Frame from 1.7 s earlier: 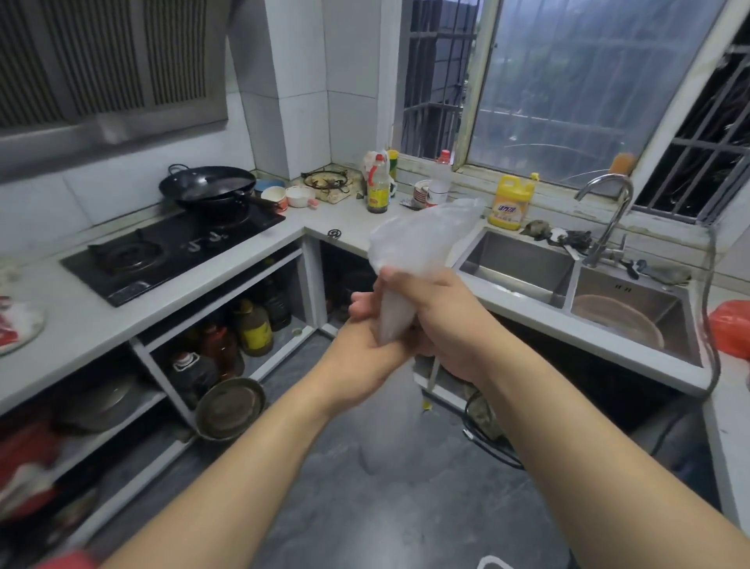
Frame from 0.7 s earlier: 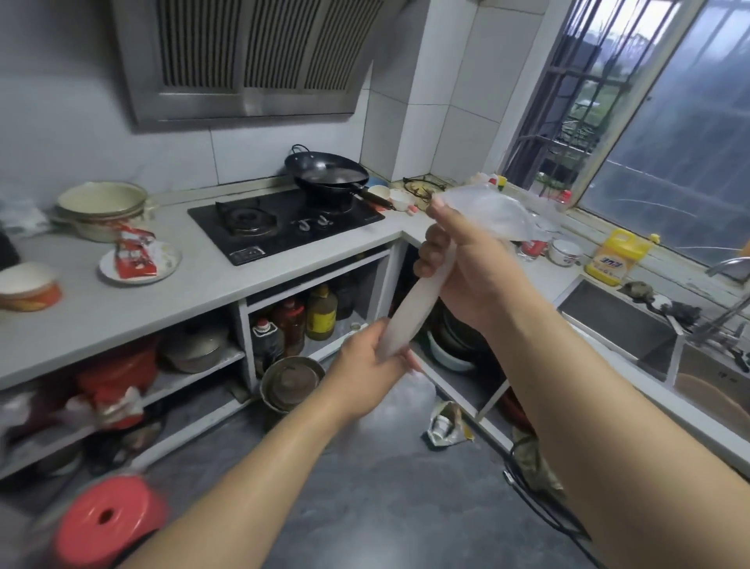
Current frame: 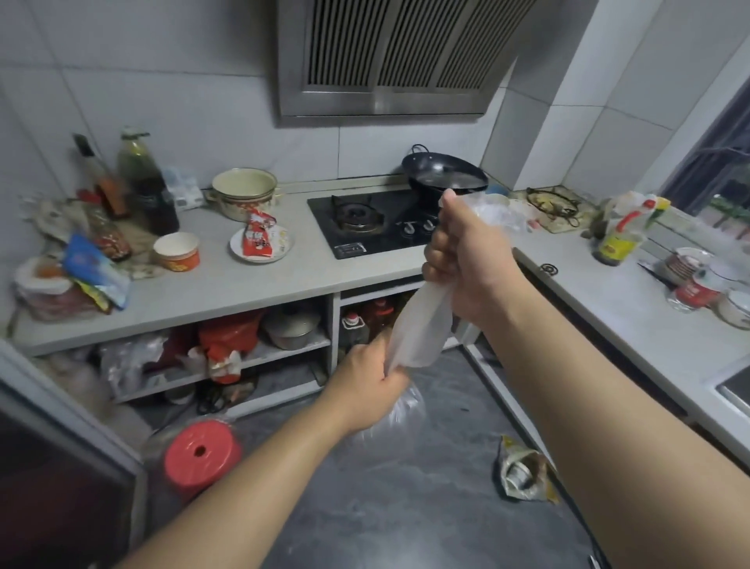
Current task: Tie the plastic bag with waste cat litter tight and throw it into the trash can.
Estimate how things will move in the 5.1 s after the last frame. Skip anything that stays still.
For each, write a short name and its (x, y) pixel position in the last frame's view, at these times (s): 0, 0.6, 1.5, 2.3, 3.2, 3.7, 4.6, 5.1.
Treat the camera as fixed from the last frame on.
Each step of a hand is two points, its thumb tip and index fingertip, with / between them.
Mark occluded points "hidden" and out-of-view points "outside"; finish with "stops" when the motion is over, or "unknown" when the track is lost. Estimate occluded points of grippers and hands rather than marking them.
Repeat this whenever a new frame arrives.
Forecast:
translucent plastic bag: (410, 350) (413, 312) (293, 298) (191, 313) (207, 330) (194, 331) (219, 251) (215, 257)
left hand: (404, 364)/(404, 349) (400, 331)/(396, 324) (291, 320)/(294, 323) (222, 244)/(220, 252) (233, 255)/(222, 279) (236, 275)/(236, 269) (223, 166)/(232, 205) (175, 149)/(233, 203)
right hand: (443, 196)/(454, 229) (413, 168)/(429, 200) (269, 168)/(286, 192) (124, 128)/(149, 167) (209, 138)/(216, 164) (227, 245)/(227, 236) (235, 134)/(255, 142) (232, 135)/(247, 148)

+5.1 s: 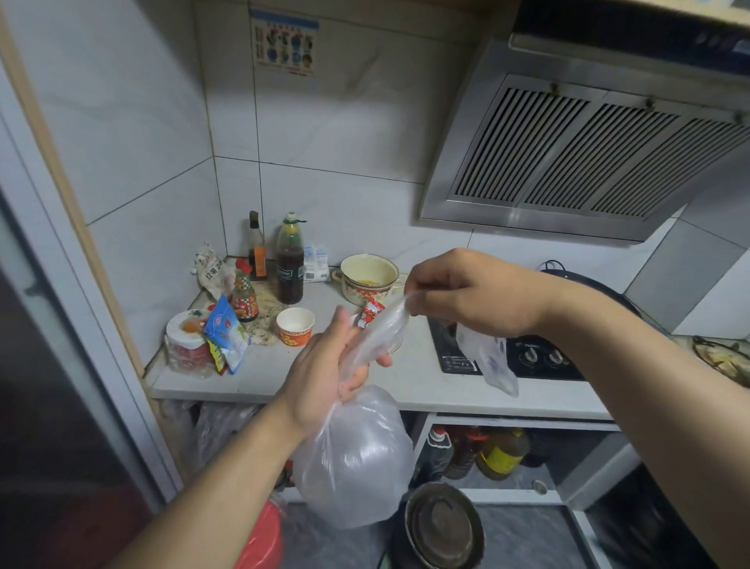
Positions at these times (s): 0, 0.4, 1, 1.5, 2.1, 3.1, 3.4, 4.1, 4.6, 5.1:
translucent plastic bag: (355, 440) (379, 416) (368, 423) (367, 421) (354, 431) (404, 414) (415, 421) (417, 403) (417, 397) (415, 391)
left hand: (348, 305)/(386, 365) (417, 335)/(388, 275) (390, 309)/(371, 357) (394, 308)/(381, 341) (378, 328)/(376, 360) (401, 317)/(409, 328) (401, 301)/(386, 306) (403, 315)/(404, 297) (416, 302)/(423, 294) (410, 299)/(410, 301)
right hand: (410, 300)/(421, 314) (395, 297)/(403, 307) (414, 302)/(459, 316) (390, 374)/(413, 313) (415, 336)/(439, 344) (430, 325)/(420, 325) (408, 347)/(429, 372) (400, 322)/(412, 334) (429, 307)/(433, 319) (442, 321)/(432, 301)

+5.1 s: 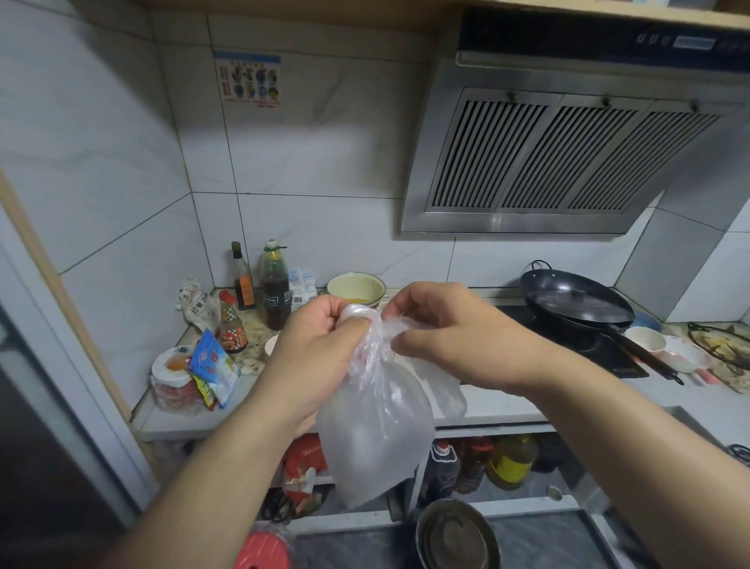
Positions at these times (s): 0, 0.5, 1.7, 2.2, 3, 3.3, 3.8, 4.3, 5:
translucent plastic bag: (375, 417) (396, 407) (403, 411) (411, 396) (416, 424) (406, 436) (415, 431) (396, 444) (357, 452)
left hand: (366, 322)/(366, 324) (385, 325)/(386, 324) (407, 330)/(397, 330) (395, 336)/(403, 321) (399, 340)/(403, 320) (409, 331)/(405, 322) (399, 341)/(411, 321) (380, 343)/(380, 342) (366, 377)/(332, 375)
right hand: (396, 342)/(385, 323) (385, 317)/(402, 321) (412, 324)/(409, 323) (405, 323)/(406, 328) (438, 327)/(401, 308) (412, 346)/(395, 334) (417, 332)/(409, 329) (407, 333)/(385, 327) (371, 349)/(373, 343)

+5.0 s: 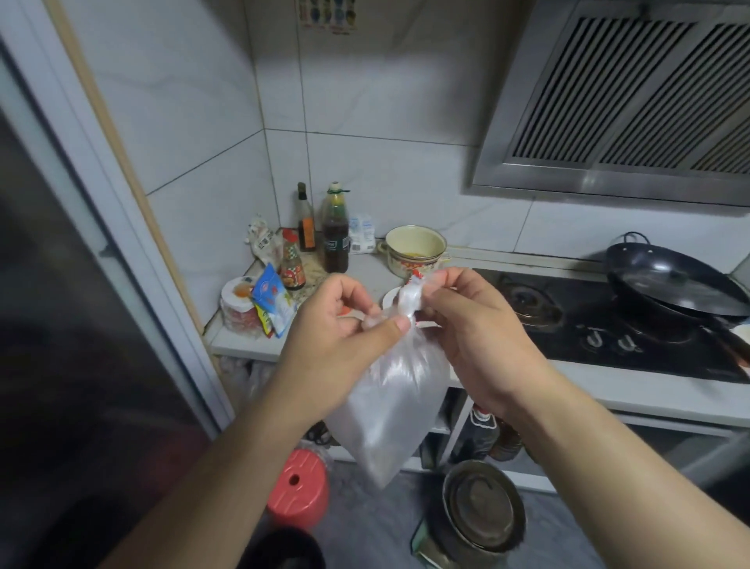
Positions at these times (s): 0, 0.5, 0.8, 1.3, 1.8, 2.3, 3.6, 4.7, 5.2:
translucent plastic bag: (393, 393) (374, 408) (348, 406) (293, 399) (244, 444) (239, 469) outside outside outside
left hand: (411, 319)/(376, 312) (380, 342)/(372, 320) (370, 351)/(350, 364) (258, 369)/(267, 348) (213, 431)/(228, 404) (222, 477)/(225, 467) outside outside outside
right hand: (421, 293)/(423, 286) (393, 303)/(389, 307) (370, 282)/(353, 298) (255, 289)/(243, 313) (197, 356)/(191, 377) (205, 405)/(198, 413) outside outside outside

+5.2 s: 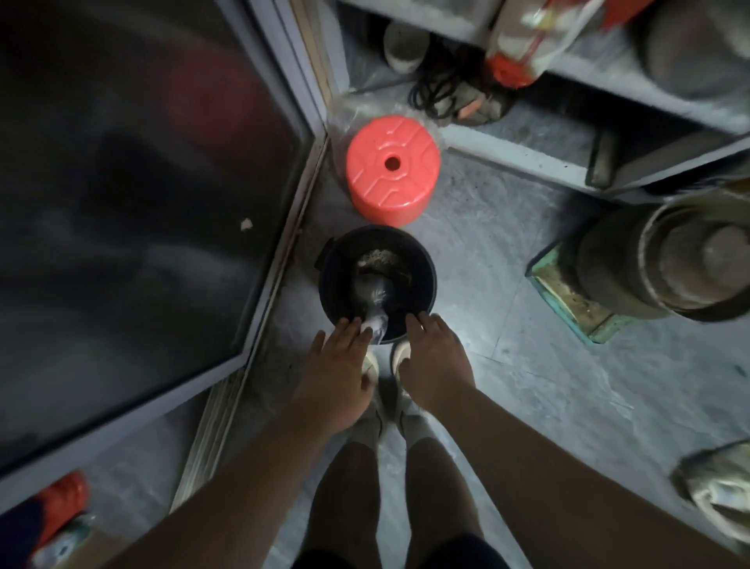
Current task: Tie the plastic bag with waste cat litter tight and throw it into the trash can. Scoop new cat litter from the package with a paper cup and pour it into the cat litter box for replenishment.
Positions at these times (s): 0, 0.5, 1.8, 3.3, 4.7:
left hand: (373, 367)/(370, 318) (441, 536)/(473, 392) unknown
right hand: (408, 356)/(412, 307) (565, 537)/(623, 407) unknown

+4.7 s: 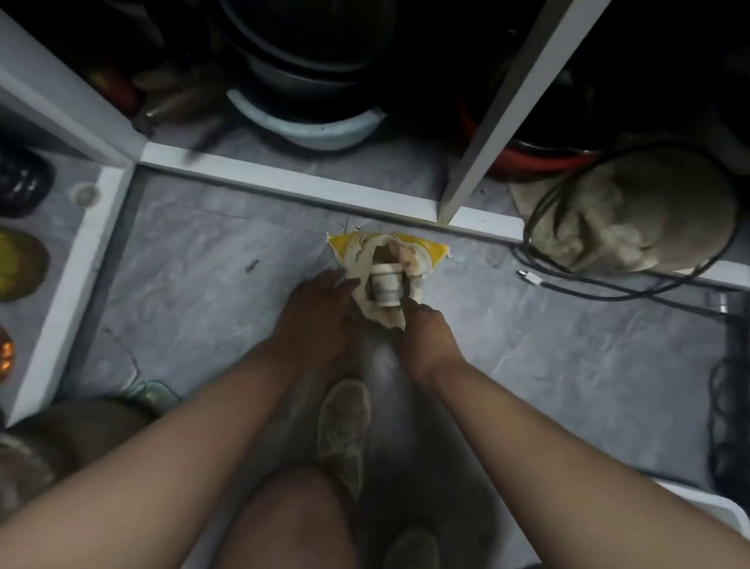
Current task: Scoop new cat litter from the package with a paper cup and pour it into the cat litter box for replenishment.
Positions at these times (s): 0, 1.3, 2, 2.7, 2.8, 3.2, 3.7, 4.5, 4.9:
white paper cup: (387, 285) (378, 271) (379, 274) (384, 287) (383, 291) (403, 294) (498, 321) outside outside
left hand: (354, 317)/(352, 289) (363, 289)/(356, 255) (363, 293)/(355, 256) (361, 297)/(355, 260) (361, 299)/(356, 261) (376, 306)/(382, 270) (460, 317)/(478, 290) outside outside
right hand: (395, 330)/(399, 312) (370, 292)/(390, 256) (368, 289)/(395, 264) (374, 297)/(396, 278) (375, 304)/(400, 282) (385, 312)/(419, 288) (466, 323)/(513, 313) outside outside

